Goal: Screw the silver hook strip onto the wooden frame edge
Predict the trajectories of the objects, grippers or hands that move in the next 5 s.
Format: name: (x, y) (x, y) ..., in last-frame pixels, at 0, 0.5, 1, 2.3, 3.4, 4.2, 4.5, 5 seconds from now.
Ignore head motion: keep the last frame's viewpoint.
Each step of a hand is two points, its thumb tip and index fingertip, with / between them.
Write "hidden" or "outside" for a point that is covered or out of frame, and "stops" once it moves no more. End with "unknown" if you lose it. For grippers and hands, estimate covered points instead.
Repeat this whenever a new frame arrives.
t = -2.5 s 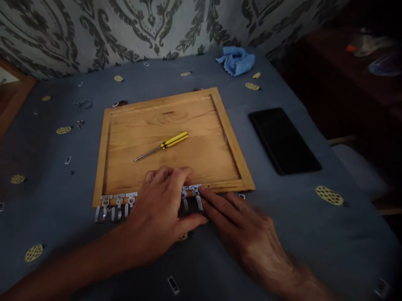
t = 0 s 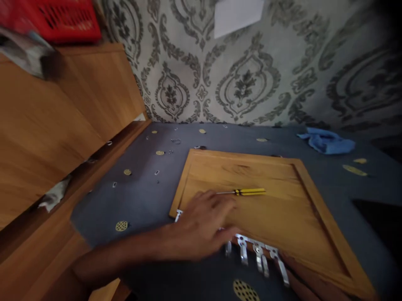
small metal screw: hidden hidden hidden (277, 245) (284, 253) (284, 256) stops
left hand: (236, 226)/(235, 208) (152, 177)/(154, 177) (156, 182)/(157, 187) (273, 242)/(286, 244) (282, 250)/(299, 252) (289, 256)/(301, 253) (288, 257)/(299, 254) (294, 257)/(297, 250)

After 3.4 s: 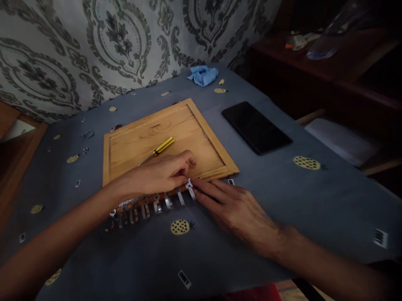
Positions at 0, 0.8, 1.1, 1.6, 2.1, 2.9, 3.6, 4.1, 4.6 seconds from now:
left hand: (185, 178)/(195, 171) (188, 180)/(197, 171) (189, 180)/(197, 172) (191, 178)/(195, 171) (189, 204)/(185, 173) (191, 198)/(183, 166) (192, 199)/(183, 166) (194, 200)/(181, 167) (194, 202)/(181, 177)
right hand: (206, 196)/(190, 191) (206, 197)/(191, 192) (206, 197)/(191, 193) (206, 197)/(190, 191) (207, 197)/(190, 192) (206, 197)/(190, 193) (205, 198)/(190, 195) (209, 198)/(190, 193) (179, 143)/(165, 134)

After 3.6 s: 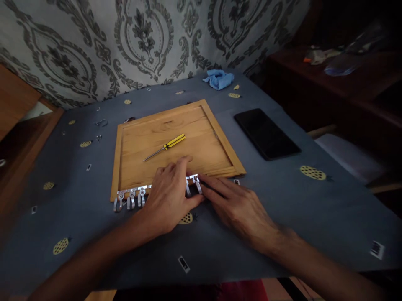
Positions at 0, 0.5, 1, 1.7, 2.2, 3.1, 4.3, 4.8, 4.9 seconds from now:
yellow and black screwdriver: (168, 145) (168, 145) (168, 145) (218, 133) (213, 140) (207, 151) (204, 154) (199, 155) (197, 154)
left hand: (198, 193)/(193, 161) (200, 194)/(191, 162) (200, 196)/(191, 171) (200, 194)/(192, 168) (200, 196)/(191, 169) (201, 194)/(191, 170) stops
right hand: (212, 193)/(198, 188) (215, 193)/(198, 187) (191, 139)/(179, 130) (245, 96)/(238, 108) (205, 139)/(207, 137) (199, 147)/(203, 153) (191, 159)/(196, 148) (186, 164)/(197, 157) (187, 161)/(193, 151)

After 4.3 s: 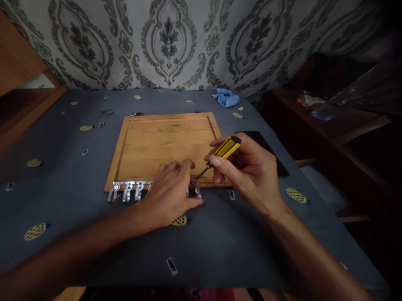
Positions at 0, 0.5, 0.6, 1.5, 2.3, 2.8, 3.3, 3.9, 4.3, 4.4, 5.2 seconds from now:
right hand: (207, 159)/(211, 150) (204, 162)/(211, 158) (206, 159)/(208, 152) (204, 161)/(211, 156) (206, 160)/(213, 156) (203, 155)/(208, 151) (217, 148)/(223, 153) (207, 158)/(216, 157) (205, 164)/(207, 156) (206, 164)/(205, 158) (202, 153)/(210, 150)

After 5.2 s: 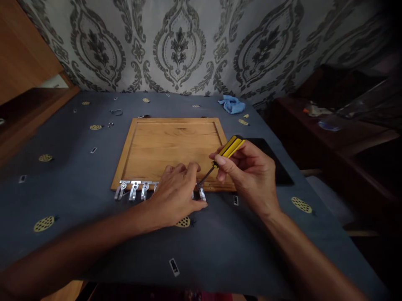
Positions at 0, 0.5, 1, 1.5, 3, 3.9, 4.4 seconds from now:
yellow and black screwdriver: (220, 158) (217, 158) (215, 157) (232, 155) (219, 164) (224, 159) (220, 163)
right hand: (210, 157)/(218, 155) (208, 162)/(220, 155) (207, 161)/(218, 157) (222, 155)/(241, 153) (209, 166)/(226, 166) (213, 158)/(225, 159) (213, 167)/(214, 165)

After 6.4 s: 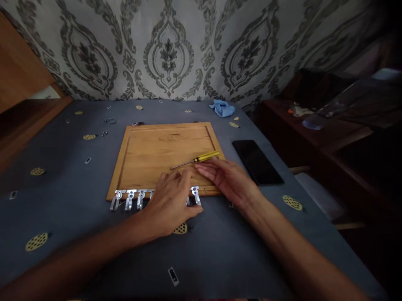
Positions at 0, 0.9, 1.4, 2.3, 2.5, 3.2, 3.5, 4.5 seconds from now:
yellow and black screwdriver: (199, 160) (192, 153) (192, 153) (192, 153) (192, 153) (207, 154) (227, 173) (204, 172)
right hand: (207, 154)/(205, 161) (204, 191)/(193, 190) (203, 192)/(195, 188) (206, 199)/(195, 194) (210, 180)/(199, 175) (216, 154)/(217, 153) (243, 161)/(238, 163) (203, 174)/(201, 177)

